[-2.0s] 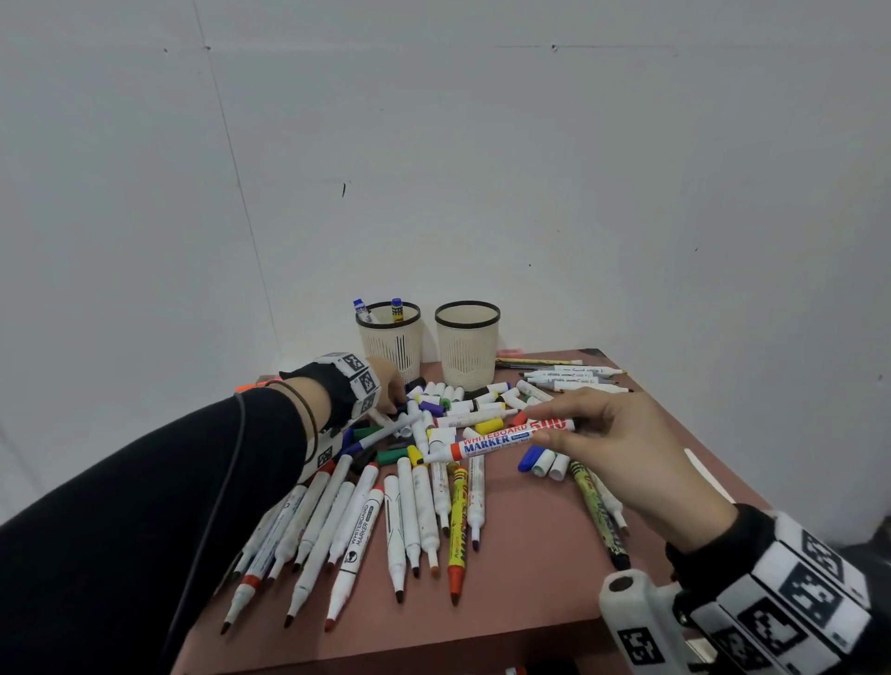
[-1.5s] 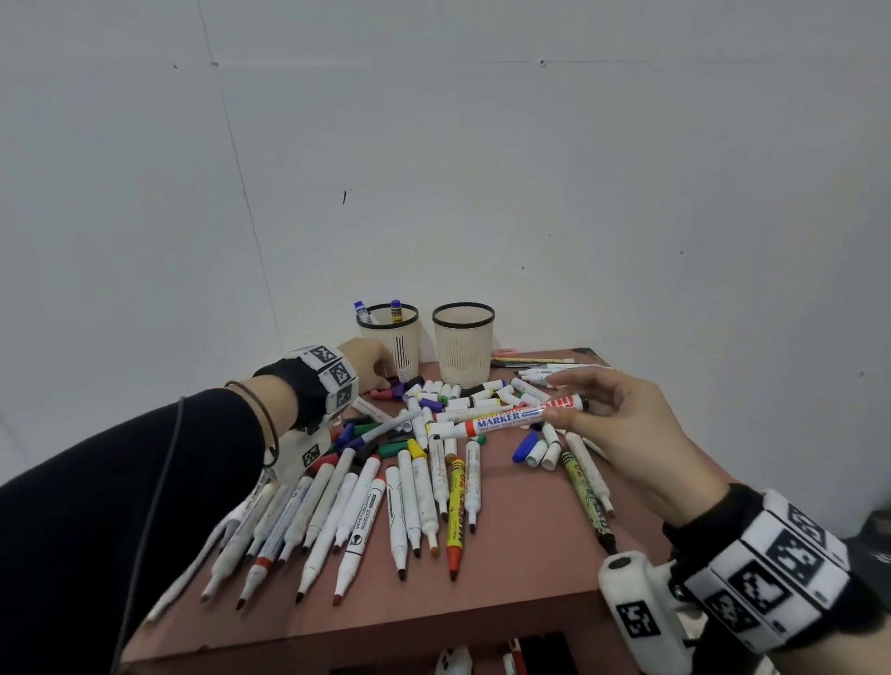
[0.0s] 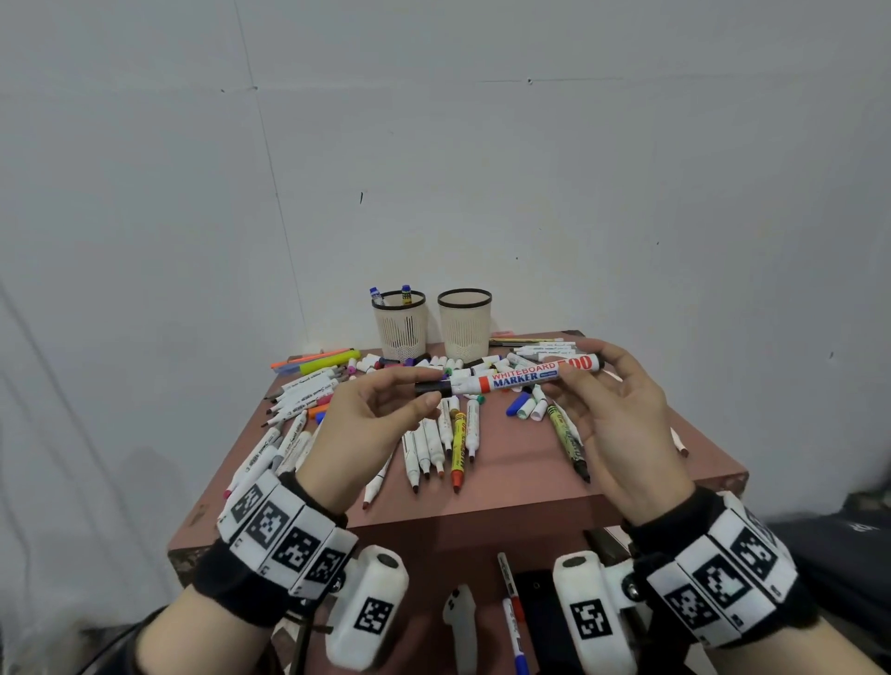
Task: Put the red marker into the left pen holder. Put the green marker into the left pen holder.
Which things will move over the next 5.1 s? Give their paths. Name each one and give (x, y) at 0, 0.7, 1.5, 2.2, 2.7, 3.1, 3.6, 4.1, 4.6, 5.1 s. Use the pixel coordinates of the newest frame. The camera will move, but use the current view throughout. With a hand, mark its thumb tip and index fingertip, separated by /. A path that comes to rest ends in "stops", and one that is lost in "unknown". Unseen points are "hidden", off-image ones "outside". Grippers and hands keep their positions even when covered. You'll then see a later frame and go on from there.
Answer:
white whiteboard marker with red label: (522, 374) (510, 380) (517, 374) (498, 352) (397, 296) (376, 250) (382, 248) (390, 284) (389, 292) (389, 300)
black whiteboard marker cap: (432, 387) (430, 391) (435, 382) (408, 365) (393, 356) (385, 299) (392, 288) hidden hidden hidden
green-labelled marker: (567, 441) (567, 441) (567, 441) (567, 441) (567, 441) (567, 441) (545, 437) (521, 301) (555, 303) (570, 321)
left hand: (436, 396)/(441, 370) (437, 402)/(445, 373) (445, 390)/(455, 368) (494, 365)/(512, 341) (408, 297)/(415, 234) (386, 247)/(376, 205) (389, 247)/(377, 212) (383, 274)/(387, 257) (403, 288)/(410, 275) (522, 363)/(524, 357)
right hand: (563, 364)/(569, 342) (533, 379)/(550, 363) (537, 379)/(554, 351) (520, 349)/(520, 319) (545, 383)/(519, 377) (562, 407)/(544, 411) (553, 388)/(535, 398) (562, 300)/(553, 293) (594, 331)/(574, 326) (604, 346)/(589, 339)

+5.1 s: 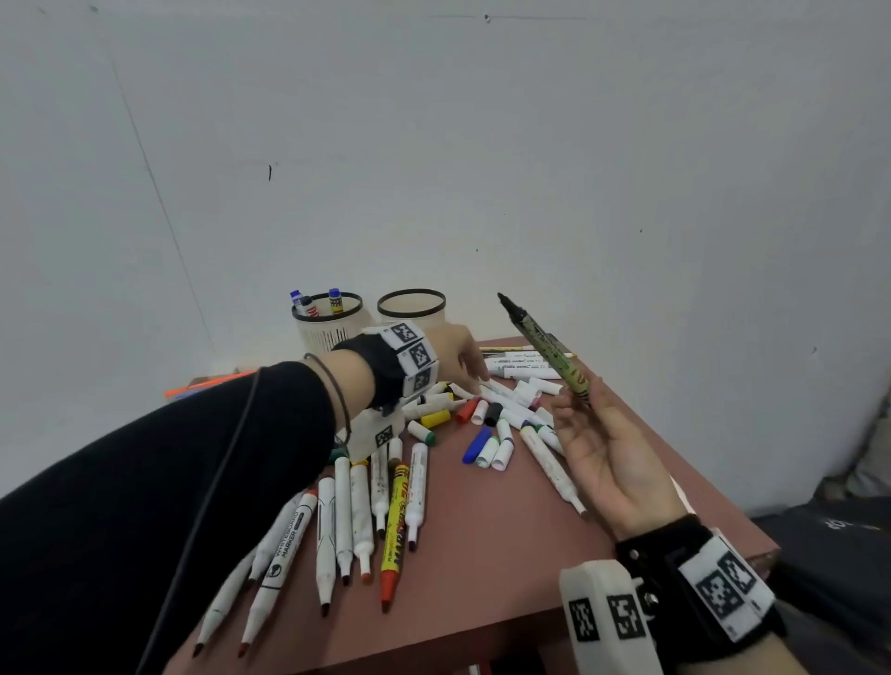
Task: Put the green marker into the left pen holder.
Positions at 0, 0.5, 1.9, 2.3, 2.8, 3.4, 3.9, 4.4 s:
green-labelled marker: (544, 347) (552, 348) (547, 380) (533, 383) (472, 488) (429, 562) (435, 608) (438, 607)
black marker cap: (493, 413) (500, 416) (426, 407) (374, 461) (248, 615) outside outside outside
left hand: (483, 390)/(486, 381) (494, 421)/(497, 403) (427, 409)/(435, 398) (380, 423)/(384, 408) (292, 509)/(301, 483) (254, 604)/(273, 538) (314, 568)/(319, 526) (315, 565)/(335, 564)
right hand: (589, 379)/(570, 372) (593, 382)/(575, 373) (604, 382)/(588, 376) (600, 373)/(585, 372) (546, 437)/(556, 406) (519, 499)/(529, 459) (472, 575)/(529, 520) (456, 544)/(529, 543)

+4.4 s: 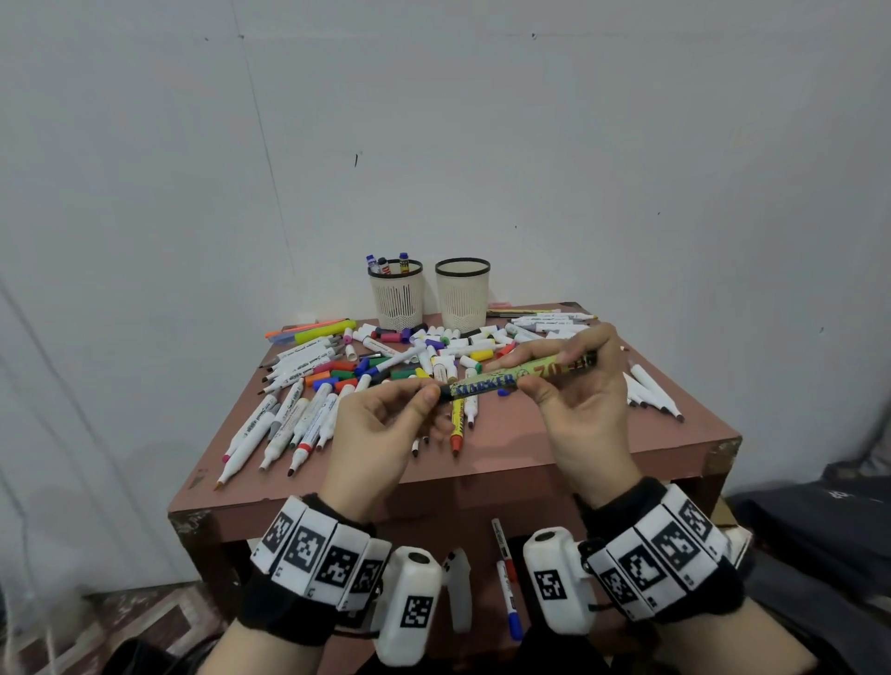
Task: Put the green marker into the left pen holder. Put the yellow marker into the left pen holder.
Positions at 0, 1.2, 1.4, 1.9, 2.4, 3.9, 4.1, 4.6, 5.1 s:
green-labelled marker: (515, 376) (472, 316) (432, 283) (369, 221) (369, 219) (385, 264) stops
black marker cap: (444, 392) hidden hidden (371, 271) (389, 258) hidden hidden hidden hidden
white marker with yellow end: (571, 386) (571, 386) (571, 386) (571, 386) (574, 390) (501, 291) (506, 305) (515, 299) (517, 297)
left hand: (431, 388)/(445, 385) (460, 339)/(466, 310) (419, 309)/(424, 283) (377, 231)/(370, 159) (374, 218)/(355, 179) (347, 351)/(353, 344) (340, 365)/(348, 357) (361, 361)/(368, 351) (426, 377)/(436, 374)
right hand: (519, 367)/(563, 351) (497, 306)/(496, 286) (521, 301)/(515, 275) (571, 347)/(546, 353) (575, 366)/(553, 372) (530, 306)/(520, 303) (529, 319)/(516, 319) (542, 315)/(518, 323) (545, 318)/(521, 320)

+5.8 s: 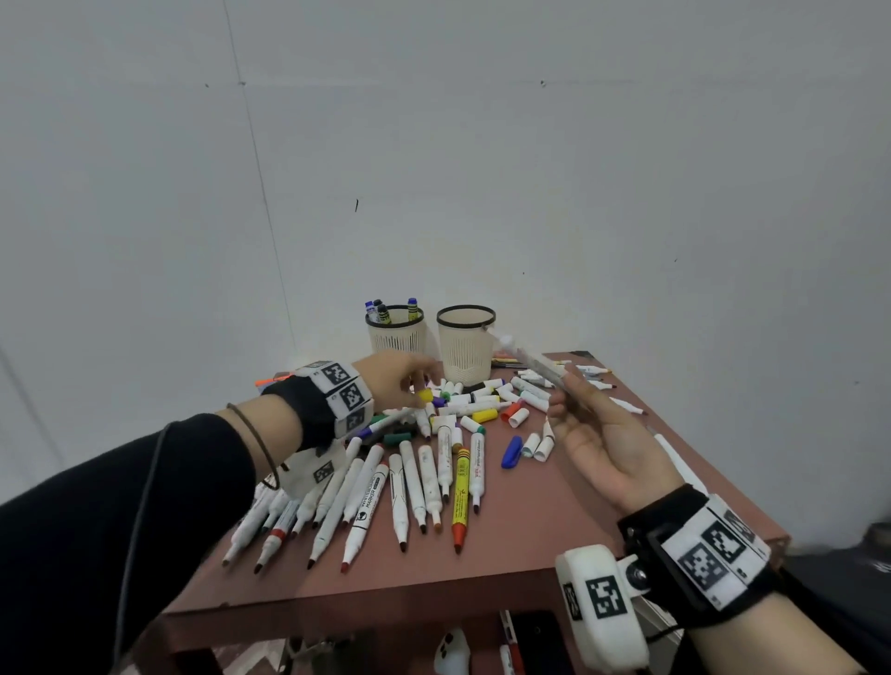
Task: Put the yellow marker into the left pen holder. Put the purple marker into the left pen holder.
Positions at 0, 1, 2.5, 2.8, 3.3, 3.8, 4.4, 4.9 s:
white marker with yellow end: (536, 363) (505, 374) (469, 347) (459, 345) (404, 302) (359, 276) (382, 271) (391, 301)
yellow cap: (425, 395) (388, 372) (385, 368) (387, 377) (349, 370) (365, 322) (394, 306) hidden
white marker with purple end: (477, 469) (477, 469) (477, 469) (477, 469) (477, 469) (477, 469) (482, 469) (472, 354)
left hand: (426, 401)/(438, 387) (376, 386)/(392, 360) (397, 365)/(414, 347) (444, 363)/(450, 326) (409, 312)/(416, 281) (366, 266)/(360, 223) (383, 264)/(376, 235) (384, 291)/(391, 275)
right hand: (567, 378)/(556, 371) (555, 365)/(545, 354) (522, 348)/(525, 311) (491, 341)/(490, 309) (496, 350)/(483, 309) (492, 430)/(459, 441) (494, 443)/(479, 441) (473, 360)/(467, 343)

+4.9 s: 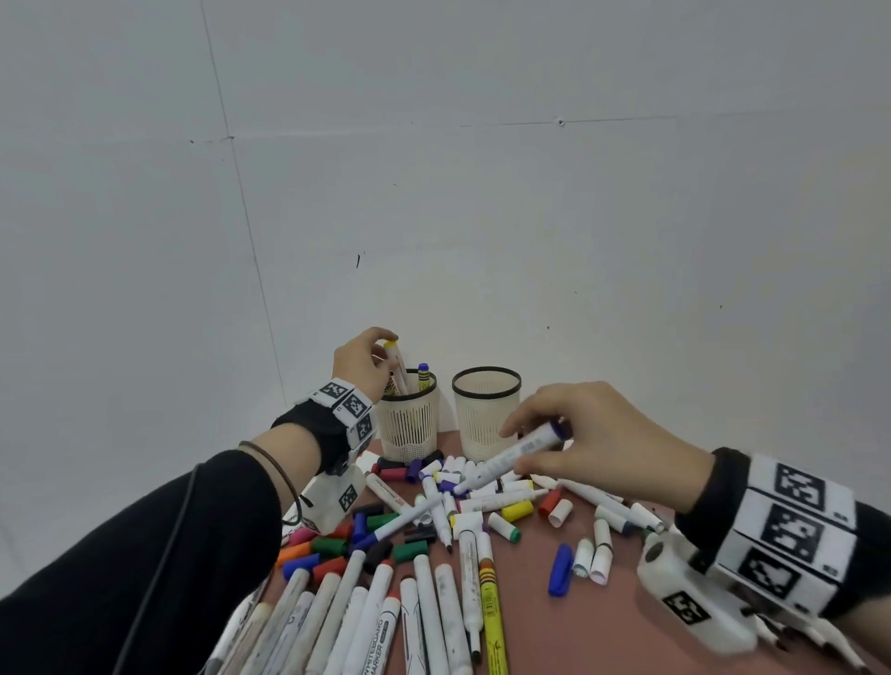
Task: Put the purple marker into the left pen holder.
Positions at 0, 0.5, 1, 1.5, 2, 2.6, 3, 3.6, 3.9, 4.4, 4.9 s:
white marker with yellow end: (398, 369) (393, 388) (385, 386) stops
white marker with purple end: (508, 458) (537, 475) (574, 502) (571, 509) (572, 520) (607, 511) (602, 525) (578, 607) outside outside (551, 640)
purple cap: (453, 492) (453, 492) (453, 492) (453, 492) (450, 469) (445, 433) (432, 509) (415, 637) outside outside (397, 608)
left hand: (389, 358)/(397, 338) (390, 395)/(394, 376) (361, 524)/(372, 513) (429, 476)/(438, 470) (456, 491)/(459, 485) (453, 437)/(463, 426) (448, 503)/(452, 480) (442, 611)/(442, 574) (439, 651)/(448, 609) (417, 640)/(443, 664) (472, 636)/(483, 581)
right hand: (508, 462)/(498, 439) (539, 467)/(534, 450) (603, 491)/(576, 469) (587, 487)/(574, 474) (586, 496)/(583, 483) (619, 499)/(621, 466) (627, 499)/(630, 468) (595, 563)/(600, 518) (584, 646)/(592, 565) (548, 640)/(586, 621) (583, 582)/(585, 528)

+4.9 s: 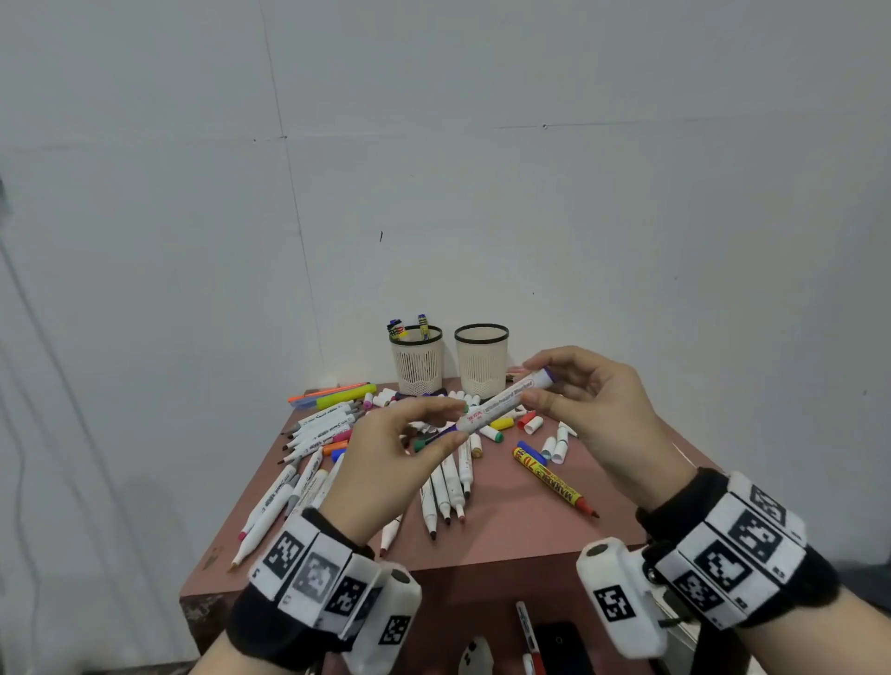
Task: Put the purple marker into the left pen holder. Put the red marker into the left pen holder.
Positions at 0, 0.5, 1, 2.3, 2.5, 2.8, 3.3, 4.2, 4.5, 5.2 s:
white marker with purple end: (498, 404) (494, 373) (391, 311) (416, 325) (417, 328) stops
purple cap: (423, 418) (406, 389) (389, 362) hidden hidden hidden hidden hidden hidden hidden
yellow-labelled red marker: (554, 482) (554, 482) (554, 482) (508, 350) (507, 350) (512, 352) (504, 377) (519, 388) (533, 391) (518, 401)
red cap: hidden hidden hidden hidden hidden hidden hidden hidden (374, 430) (403, 413)
left hand: (463, 431)/(469, 402) (483, 395)/(493, 370) (395, 315)/(400, 261) (413, 317)/(416, 309) (417, 329)/(418, 324) (404, 353)/(411, 346) (361, 429)/(370, 426) (374, 448)/(367, 445) (375, 440)/(367, 433) (414, 425)/(416, 405)
right hand: (523, 400)/(523, 370) (514, 376)/(514, 330) (541, 464)/(528, 452) (508, 382)/(503, 366) (507, 380)/(501, 367) (516, 380)/(515, 369) (508, 399)/(510, 391) (524, 404)/(530, 399) (538, 407)/(542, 400) (525, 404)/(573, 360)

